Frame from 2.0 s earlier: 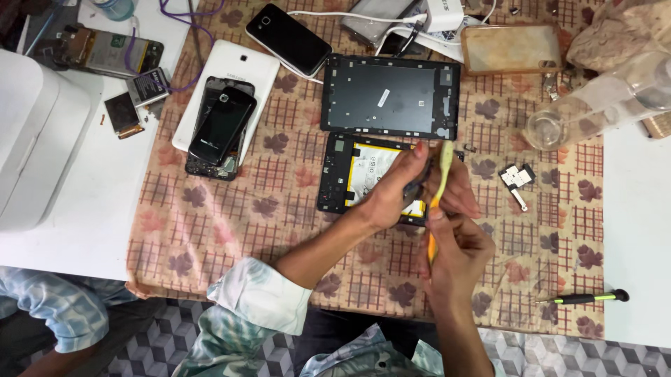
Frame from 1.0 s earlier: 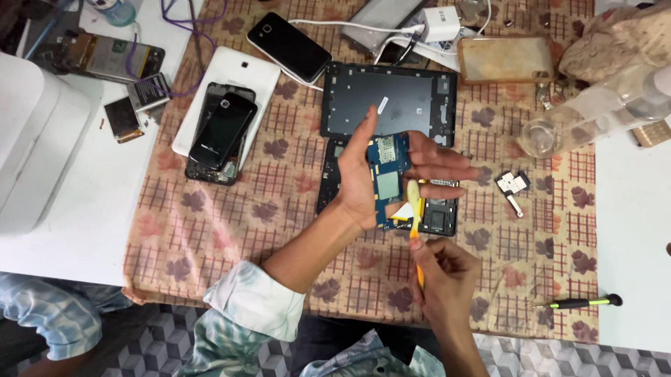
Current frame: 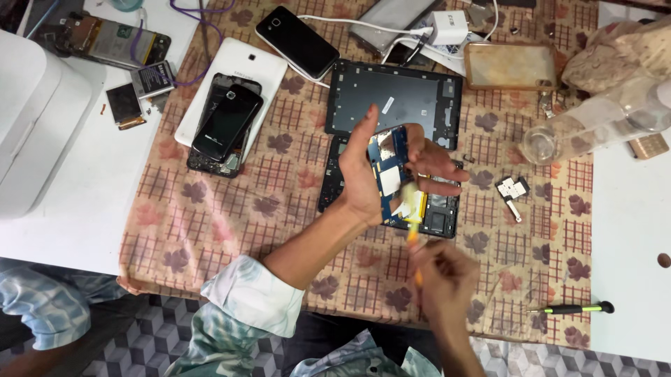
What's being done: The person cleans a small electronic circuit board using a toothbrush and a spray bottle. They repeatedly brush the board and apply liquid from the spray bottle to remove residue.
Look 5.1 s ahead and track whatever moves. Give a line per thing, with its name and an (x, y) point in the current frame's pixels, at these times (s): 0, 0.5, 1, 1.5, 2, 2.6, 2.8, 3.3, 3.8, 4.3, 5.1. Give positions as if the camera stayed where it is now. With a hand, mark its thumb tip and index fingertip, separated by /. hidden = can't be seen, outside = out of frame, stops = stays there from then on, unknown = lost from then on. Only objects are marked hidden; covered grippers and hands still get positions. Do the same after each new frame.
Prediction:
yellow and orange toothbrush: (413, 236) (398, 258) (421, 233) (405, 252) (402, 227) (434, 210) (419, 221) (406, 229) (413, 237) (404, 229) (409, 246)
blue circuit board: (390, 174) (372, 160) (370, 158) (372, 162) (405, 187) (418, 198) (403, 191) (404, 190) (386, 197) (372, 194) (367, 175)
left hand: (365, 107)/(402, 163) (342, 96)/(378, 146) (332, 92)/(367, 139) (339, 95)/(370, 146) (376, 118)/(418, 178) (416, 139)/(446, 197) (377, 122)/(437, 185) (384, 122)/(433, 179) (373, 131)/(436, 183) (340, 126)/(390, 171) (334, 108)/(383, 146)
right hand: (411, 246)/(412, 268) (400, 259)/(404, 278) (420, 248)/(419, 269) (406, 258)/(406, 278) (407, 238)/(407, 259) (435, 221)/(430, 243) (422, 227)/(421, 253) (411, 236)/(413, 259) (417, 237)/(421, 263) (406, 241)/(414, 264) (412, 253)/(417, 271)

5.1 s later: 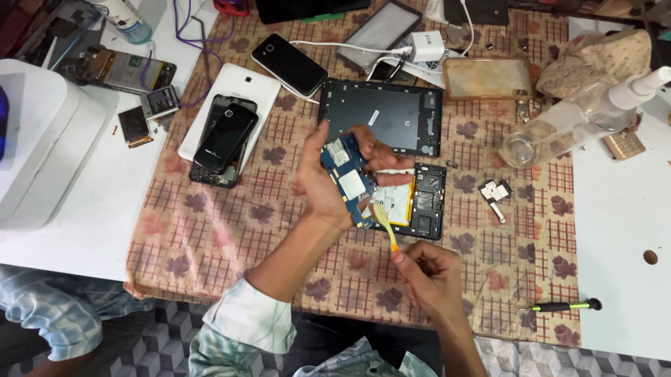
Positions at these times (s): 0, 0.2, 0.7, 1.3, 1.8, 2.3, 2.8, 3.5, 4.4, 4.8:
yellow and orange toothbrush: (395, 249) (395, 250) (389, 252) (424, 241) (474, 240) (462, 183) (472, 190) (508, 153) (478, 163) (505, 149)
blue circuit board: (349, 179) (347, 167) (346, 164) (343, 149) (394, 160) (435, 181) (441, 179) (446, 176) (439, 182) (459, 170)
left hand: (317, 119)/(362, 152) (318, 110)/(361, 141) (315, 110)/(355, 140) (356, 138)/(355, 140) (402, 166)/(400, 146) (409, 167)/(413, 145) (438, 170)/(432, 163) (431, 186)/(417, 178) (424, 200)/(423, 200) (427, 197)/(427, 152)
right hand: (398, 255)/(403, 273) (399, 254)/(404, 270) (395, 252)/(398, 266) (426, 247)/(421, 267) (443, 242)/(445, 252) (452, 209)/(453, 214) (460, 201)/(459, 202) (480, 173)/(479, 158) (454, 187)/(456, 167) (472, 173)/(477, 167)

